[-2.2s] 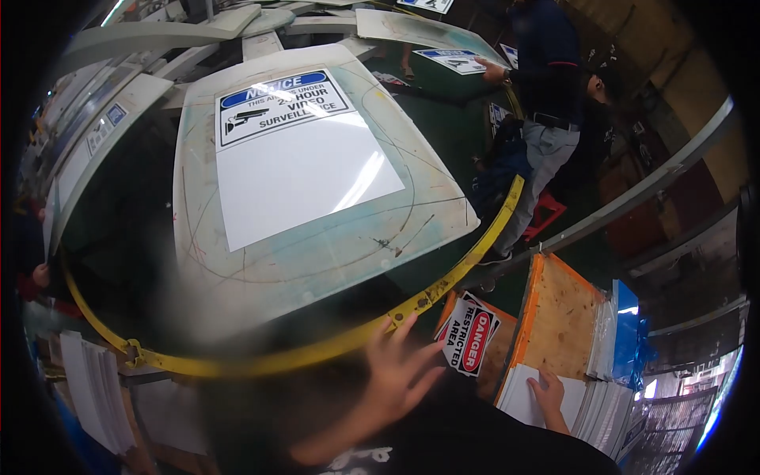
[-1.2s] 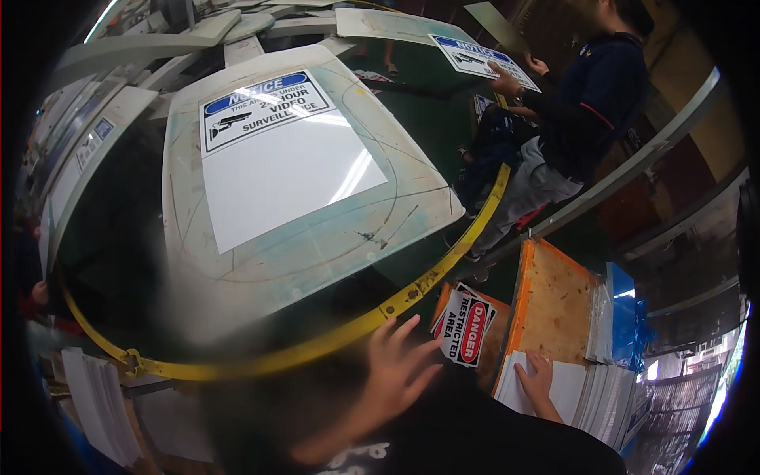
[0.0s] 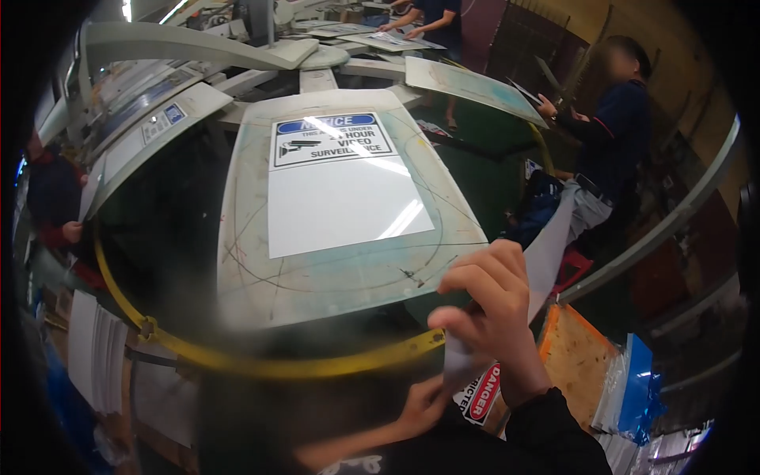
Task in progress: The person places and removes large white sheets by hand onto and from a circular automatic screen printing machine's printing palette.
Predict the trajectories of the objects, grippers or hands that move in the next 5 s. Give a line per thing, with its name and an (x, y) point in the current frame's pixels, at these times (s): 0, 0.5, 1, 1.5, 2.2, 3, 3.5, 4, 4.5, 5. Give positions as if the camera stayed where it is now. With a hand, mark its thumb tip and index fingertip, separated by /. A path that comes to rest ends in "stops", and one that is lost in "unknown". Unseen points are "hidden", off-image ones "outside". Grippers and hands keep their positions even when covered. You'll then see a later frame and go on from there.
large white sheet: (534, 267) (436, 289) (454, 336) (467, 341) (467, 347) (459, 350) (439, 355) (435, 350) (442, 353) (413, 328)
left hand: (456, 387)/(459, 378) (419, 381)/(416, 393) (373, 394)/(372, 389) (377, 399)/(380, 398) (367, 399)/(369, 399) (360, 397)/(364, 398) (350, 396)/(348, 383) (348, 395)/(347, 381) (354, 394)/(348, 381) (324, 379)/(318, 370)
right hand: (437, 322)/(458, 294) (671, 405)/(641, 379) (606, 439)/(568, 385) (551, 359)/(554, 347) (576, 310)/(562, 306) (542, 334)/(536, 319) (523, 338)/(514, 332) (528, 334)/(514, 330) (531, 334)/(522, 330) (509, 328)/(512, 323)

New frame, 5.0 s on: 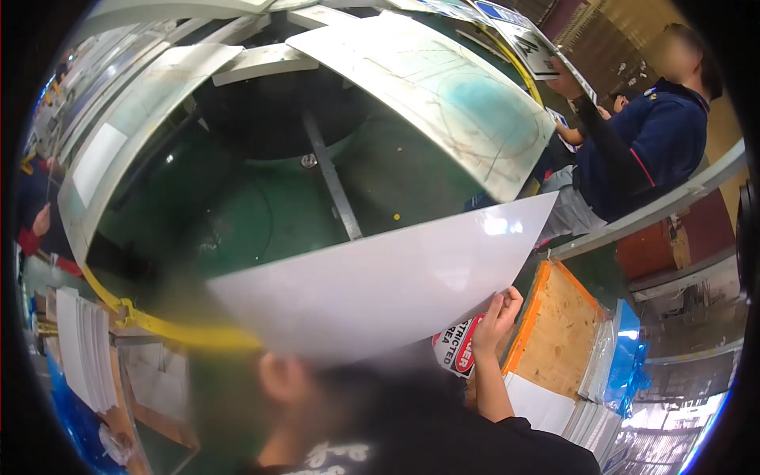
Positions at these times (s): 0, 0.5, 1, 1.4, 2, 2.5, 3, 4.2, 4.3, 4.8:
large white sheet: (392, 285) (336, 243) (288, 139) (287, 148) (289, 149) (288, 151) (289, 153) (302, 148) stops
left hand: (290, 359)/(283, 349) (276, 317)/(256, 289) (238, 188)/(219, 160) (239, 194)/(224, 168) (238, 194)/(221, 170) (239, 195)/(220, 171) (236, 191)/(220, 169) (320, 367)/(318, 352) (327, 370)/(327, 356) (355, 378)/(360, 368)
right hand: (500, 294)/(504, 286) (468, 249)/(484, 240) (388, 154)/(424, 136) (375, 154)/(410, 135) (371, 157)/(407, 137) (371, 160)/(405, 140) (373, 164)/(387, 148) (512, 385)/(519, 373) (513, 385)/(520, 374) (547, 375)/(539, 384)

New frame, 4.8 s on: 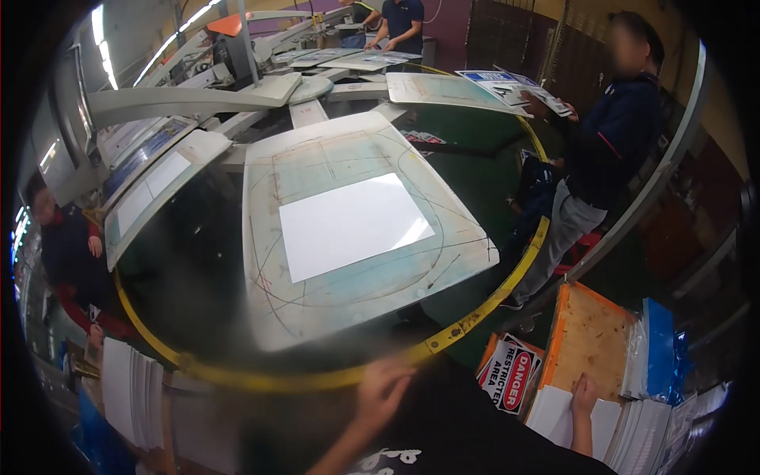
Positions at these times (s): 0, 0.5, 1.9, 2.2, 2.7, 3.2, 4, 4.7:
large white sheet: (570, 422) (583, 382) (478, 302) (471, 300) (417, 293) (363, 274) (345, 222) (344, 226)
left hand: (408, 381)/(411, 373) (497, 396)/(500, 364) (409, 358)/(400, 345) (415, 357)/(401, 341) (359, 357)/(348, 342) (306, 322)/(294, 316) (309, 269)/(285, 242) (307, 267)/(284, 245)
right hand: (579, 377)/(574, 388) (569, 287)/(581, 305) (567, 286)/(558, 280) (560, 283)/(559, 281) (507, 298)/(516, 271) (449, 281)/(464, 251) (404, 222)/(424, 196) (401, 229)/(420, 202)

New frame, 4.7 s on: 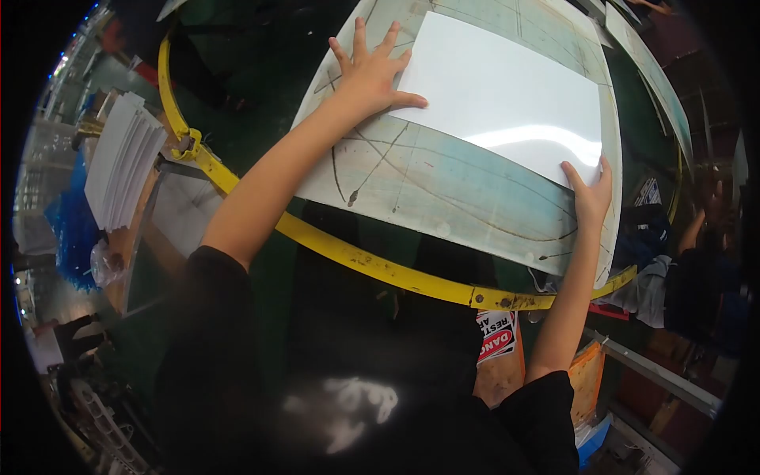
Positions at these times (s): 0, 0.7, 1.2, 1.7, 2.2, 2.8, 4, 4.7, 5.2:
large white sheet: outside outside outside outside outside (608, 409) (552, 372) (533, 372) (540, 350)
left hand: (421, 106)/(408, 57) (420, 103)/(408, 66) (454, 200)/(494, 162) (490, 381)/(516, 373) (470, 444)/(499, 424) (473, 395)/(488, 381) (454, 392)/(458, 357) (448, 387)/(454, 369) (441, 380)/(433, 356)
right hand: (565, 164)/(601, 158) (562, 170)/(590, 166) (581, 346)/(607, 328) (508, 426)/(517, 426) (594, 435)/(578, 444) (660, 423)/(678, 383) (603, 374)/(595, 344) (598, 363)/(590, 340) (593, 355)/(583, 331)

